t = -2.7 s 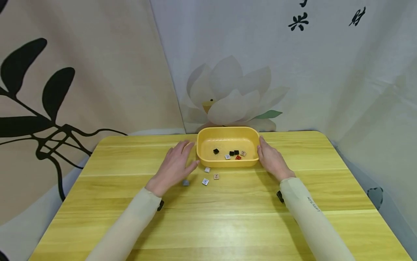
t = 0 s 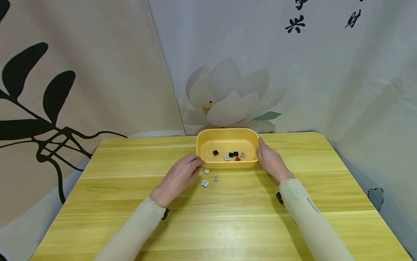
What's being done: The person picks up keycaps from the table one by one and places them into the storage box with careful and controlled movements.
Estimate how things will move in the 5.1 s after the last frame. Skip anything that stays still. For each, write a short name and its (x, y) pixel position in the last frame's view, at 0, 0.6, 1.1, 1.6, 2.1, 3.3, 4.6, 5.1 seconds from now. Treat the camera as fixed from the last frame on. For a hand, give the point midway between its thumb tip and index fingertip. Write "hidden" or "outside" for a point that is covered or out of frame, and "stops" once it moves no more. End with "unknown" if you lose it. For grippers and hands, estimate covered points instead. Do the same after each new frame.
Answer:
blue-gray keycap: hidden (217, 151) (217, 150) (222, 159) stops
left hand: (199, 167) (216, 151) (217, 150) (217, 151) (215, 149) (212, 179) (204, 189) (199, 186)

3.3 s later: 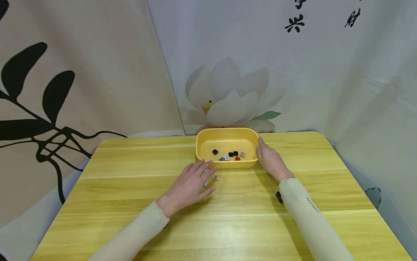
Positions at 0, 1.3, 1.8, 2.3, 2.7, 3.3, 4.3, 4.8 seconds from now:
white keycap: (205, 183) hidden hidden hidden (211, 160) (216, 152) (215, 157) (215, 157)
left hand: (212, 178) (204, 189) (199, 186) (206, 179) (209, 162) (215, 150) stops

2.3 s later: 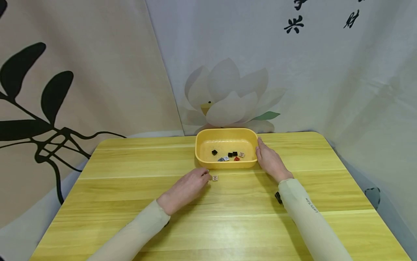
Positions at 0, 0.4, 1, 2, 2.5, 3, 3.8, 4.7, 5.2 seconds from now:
white keycap: hidden (210, 160) (215, 152) (215, 158) stops
left hand: (205, 180) (209, 162) (214, 150) (214, 152) (215, 153) (217, 160) (221, 178) (223, 191) (218, 192)

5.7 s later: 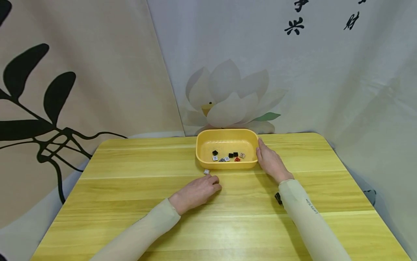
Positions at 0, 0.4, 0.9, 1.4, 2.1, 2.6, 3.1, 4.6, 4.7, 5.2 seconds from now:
pale pink keycap: hidden hidden (217, 179) (221, 160) (225, 153) hidden hidden (223, 156) stops
left hand: (211, 188) (211, 189) (214, 184) (221, 167) (224, 153) (224, 151) (224, 151) (207, 169) (207, 172) (208, 180)

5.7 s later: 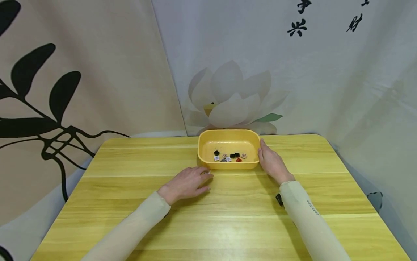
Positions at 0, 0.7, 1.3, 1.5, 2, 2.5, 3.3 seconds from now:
white keycap: (210, 173) hidden hidden hidden hidden hidden (220, 152)
left hand: (208, 182) (203, 184) (200, 185) (202, 183) (208, 169) (212, 153) (219, 152)

